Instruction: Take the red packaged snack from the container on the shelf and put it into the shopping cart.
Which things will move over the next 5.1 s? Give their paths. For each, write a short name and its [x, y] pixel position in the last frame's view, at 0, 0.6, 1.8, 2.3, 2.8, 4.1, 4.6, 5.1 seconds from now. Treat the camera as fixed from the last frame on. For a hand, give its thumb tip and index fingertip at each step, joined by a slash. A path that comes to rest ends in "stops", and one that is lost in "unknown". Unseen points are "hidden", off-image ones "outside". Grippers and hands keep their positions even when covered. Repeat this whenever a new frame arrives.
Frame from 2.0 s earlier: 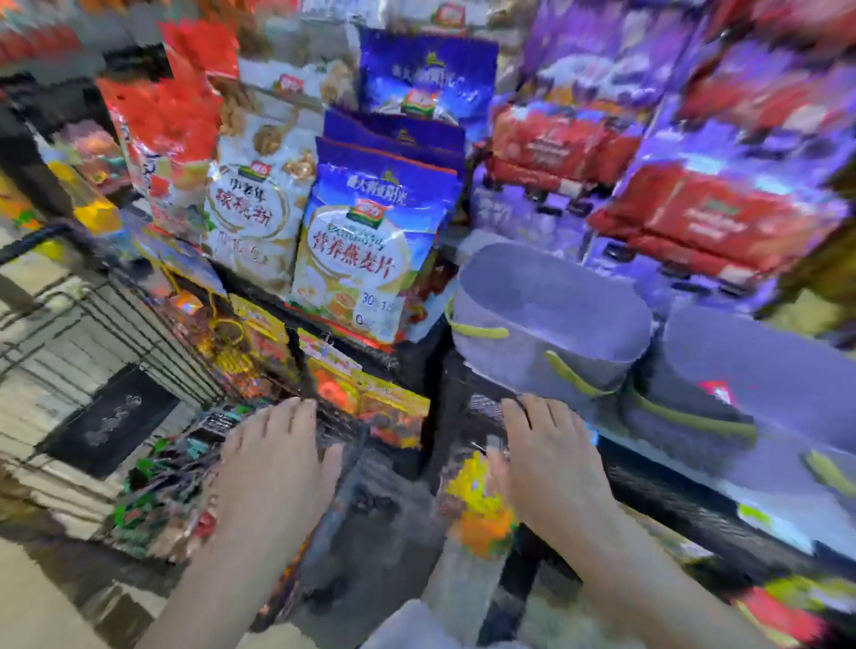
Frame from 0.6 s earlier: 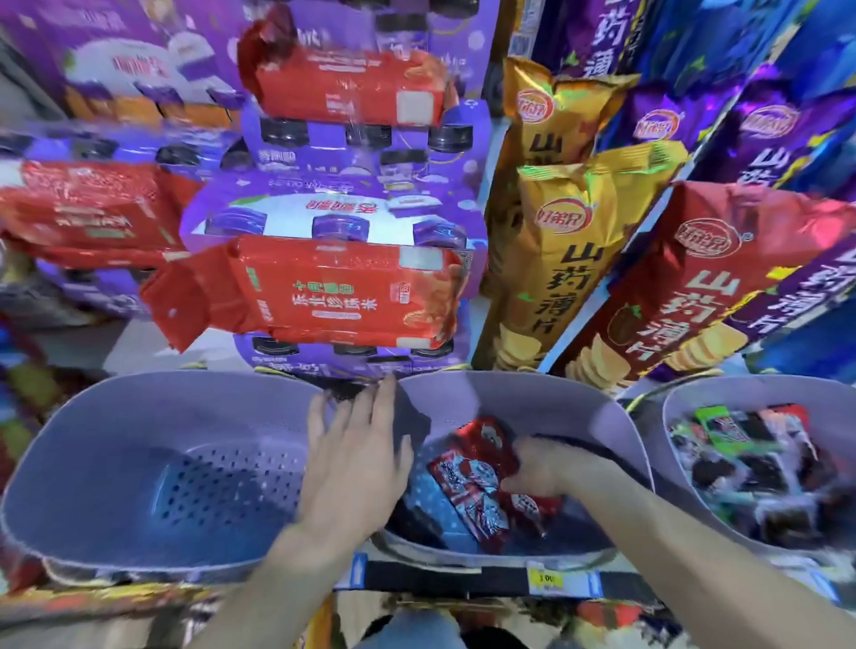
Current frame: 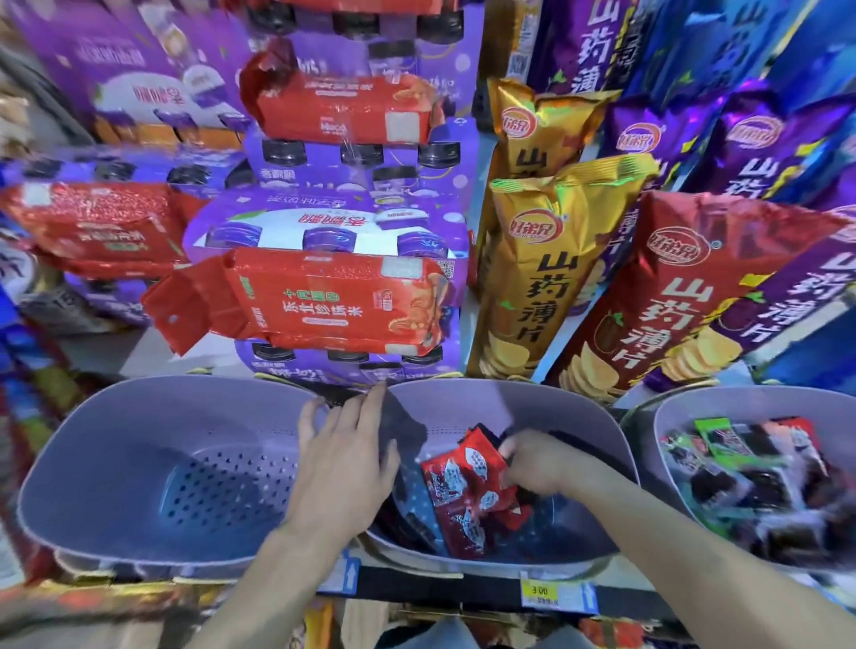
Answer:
stack of red snack packets: [471, 490] [442, 433] [309, 436] [351, 439] [291, 449] hidden hidden hidden
red and silver snack packets: hidden hidden hidden hidden [393, 486] [416, 464] outside outside
left hand: [388, 444]/[373, 388] [444, 408]/[431, 388] [307, 402]/[313, 396] [338, 387]/[359, 388] [289, 412]/[295, 408] unknown
right hand: [499, 481]/[503, 483] [452, 423]/[436, 410] [456, 466]/[468, 469] [369, 427]/[376, 427] [381, 530]/[396, 481] [434, 471]/[401, 440] outside outside

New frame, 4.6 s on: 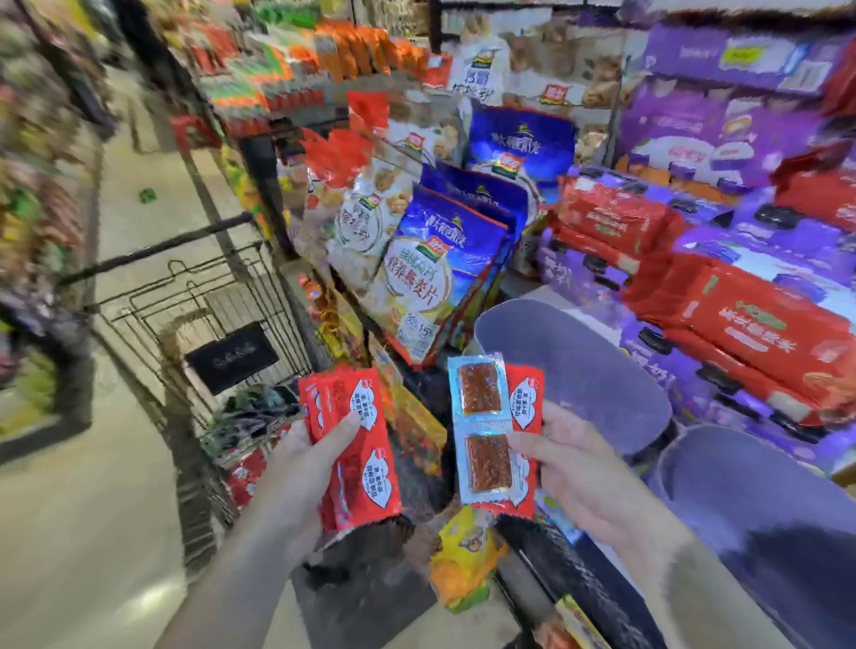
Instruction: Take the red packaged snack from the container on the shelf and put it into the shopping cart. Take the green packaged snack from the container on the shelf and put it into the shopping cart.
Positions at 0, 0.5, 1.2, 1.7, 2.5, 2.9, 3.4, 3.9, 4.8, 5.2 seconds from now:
stack of red snack packets: hidden [116, 486] [197, 399] [267, 440] [277, 441] [276, 434] [276, 434] [276, 434] hidden hidden
red and silver snack packets: [494, 434] [267, 431] [261, 378] [302, 423] [311, 430] [319, 425] [319, 425] [319, 425] hidden hidden
right hand: [507, 437]/[492, 406] [259, 427]/[250, 410] [258, 367]/[248, 360] [300, 417]/[294, 412] [310, 424]/[322, 414] [291, 405]/[302, 391] [256, 452]/[274, 425] [374, 538]/[413, 503] outside outside

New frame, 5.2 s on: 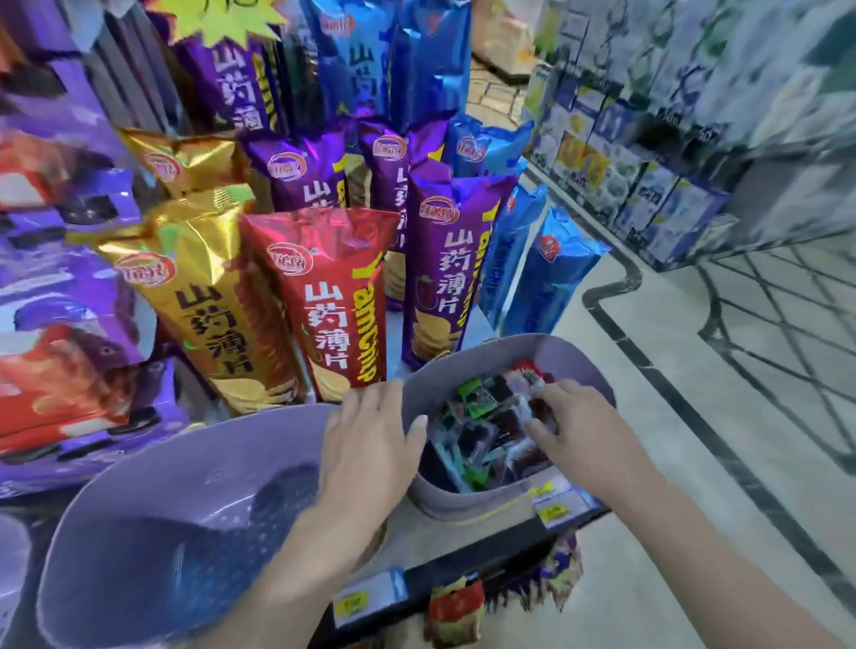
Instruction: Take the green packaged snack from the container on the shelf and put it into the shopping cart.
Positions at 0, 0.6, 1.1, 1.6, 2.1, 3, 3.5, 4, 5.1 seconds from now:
stack of green and clear snack packets: hidden [471, 383] [430, 385] [388, 409] [416, 404] [369, 426] [383, 427] [402, 426] [377, 422]
left hand: [419, 410]/[395, 378] [410, 411]/[397, 376] [429, 373]/[424, 358] [381, 394]/[372, 372] [421, 383]/[406, 366] [370, 401]/[350, 382] [384, 391]/[379, 371] [419, 387]/[403, 378] [386, 399]/[371, 380]
right hand: [528, 420]/[526, 388] [492, 375]/[499, 381] [457, 378]/[449, 383] [473, 422]/[481, 417] [446, 402]/[448, 407] [478, 397]/[466, 391] [468, 361]/[457, 362] [423, 382]/[413, 374] [467, 390]/[453, 374]

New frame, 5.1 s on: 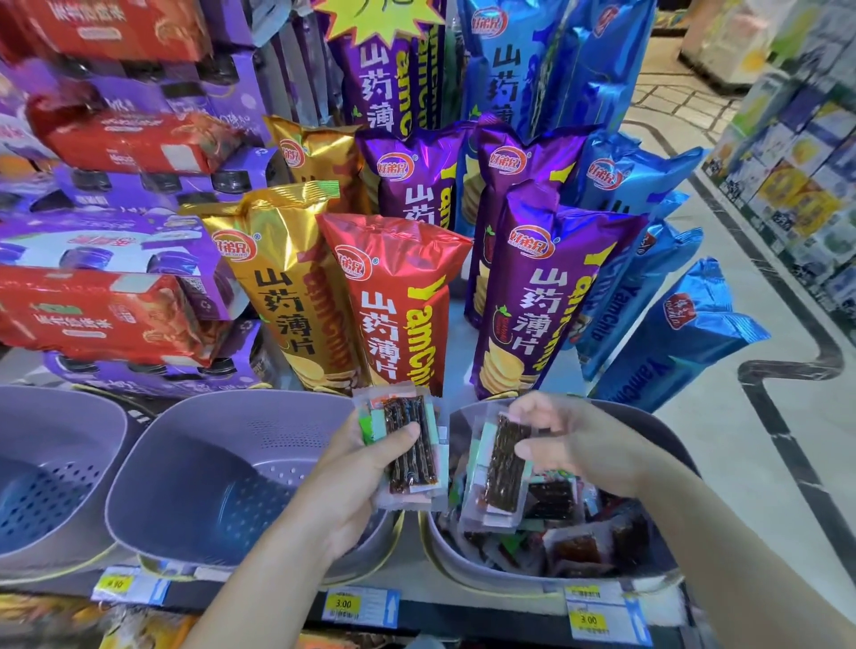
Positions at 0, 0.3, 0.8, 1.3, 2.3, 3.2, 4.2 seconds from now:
stack of green and clear snack packets: [405, 446] [438, 451] [417, 446] [419, 444] [176, 601] outside outside
green-edged clear snack packets: hidden hidden [493, 489] [514, 484] [333, 475] outside outside
left hand: [420, 426]/[415, 399] [467, 425]/[452, 399] [437, 438]/[423, 400] [438, 439]/[423, 401] [174, 621]/[165, 554] unknown
right hand: [515, 447]/[505, 423] [481, 427]/[476, 400] [497, 491]/[532, 473] [520, 491]/[516, 466] [338, 497]/[312, 490] outside outside

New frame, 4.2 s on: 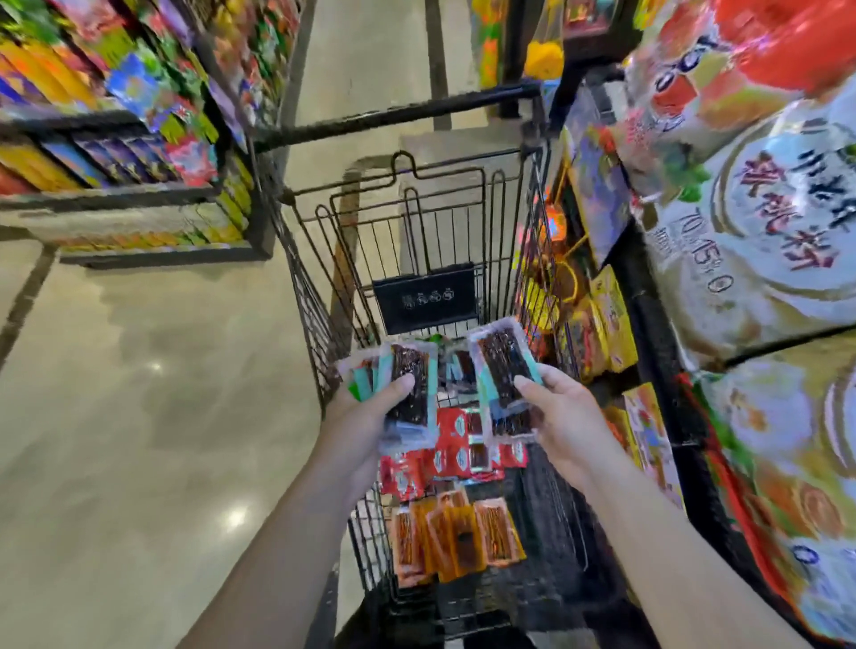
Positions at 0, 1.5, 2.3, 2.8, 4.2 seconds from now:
stack of green and clear snack packets: [397, 391] [417, 362] [417, 362] hidden hidden
green-edged clear snack packets: [506, 377] [487, 361] [487, 361] hidden hidden
left hand: [414, 380]/[395, 368] [424, 386]/[404, 369] outside/[353, 590] outside unknown
right hand: [516, 383]/[503, 373] [478, 398]/[496, 377] outside outside unknown

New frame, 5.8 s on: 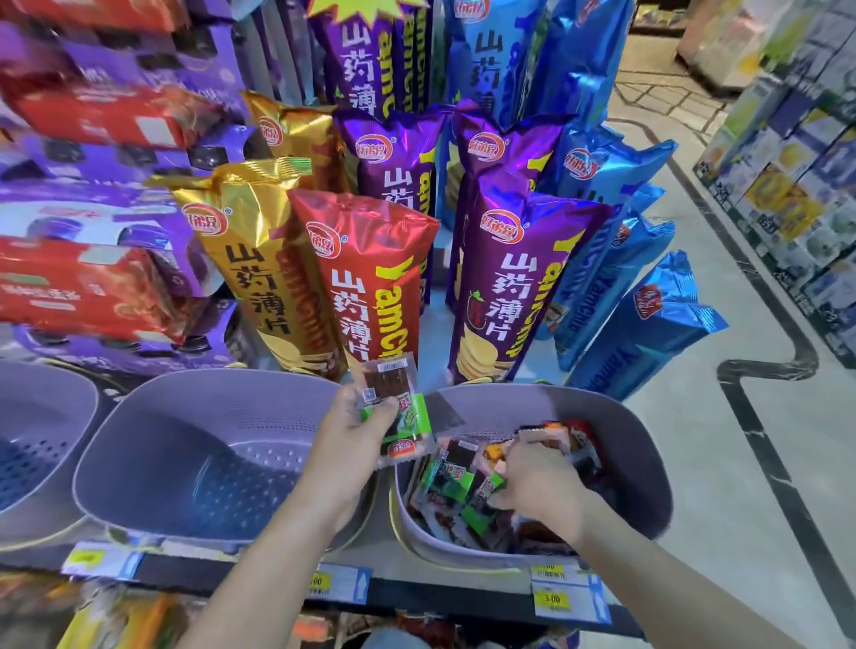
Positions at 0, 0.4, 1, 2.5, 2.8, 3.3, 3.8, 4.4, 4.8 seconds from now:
bunch of green-label snack packets: [397, 408] [399, 405] [408, 414] [326, 466] [127, 582] outside hidden outside outside
green-label snack packet: hidden hidden [452, 483] [511, 435] [351, 483] outside outside outside outside
left hand: [393, 397]/[393, 379] [399, 395]/[397, 364] [413, 399]/[402, 368] [322, 440]/[311, 407] [120, 556]/[106, 520] outside unknown
right hand: [491, 499]/[514, 481] [531, 472]/[530, 468] [458, 412]/[462, 425] [514, 399]/[512, 390] [356, 434]/[350, 424] outside outside outside outside

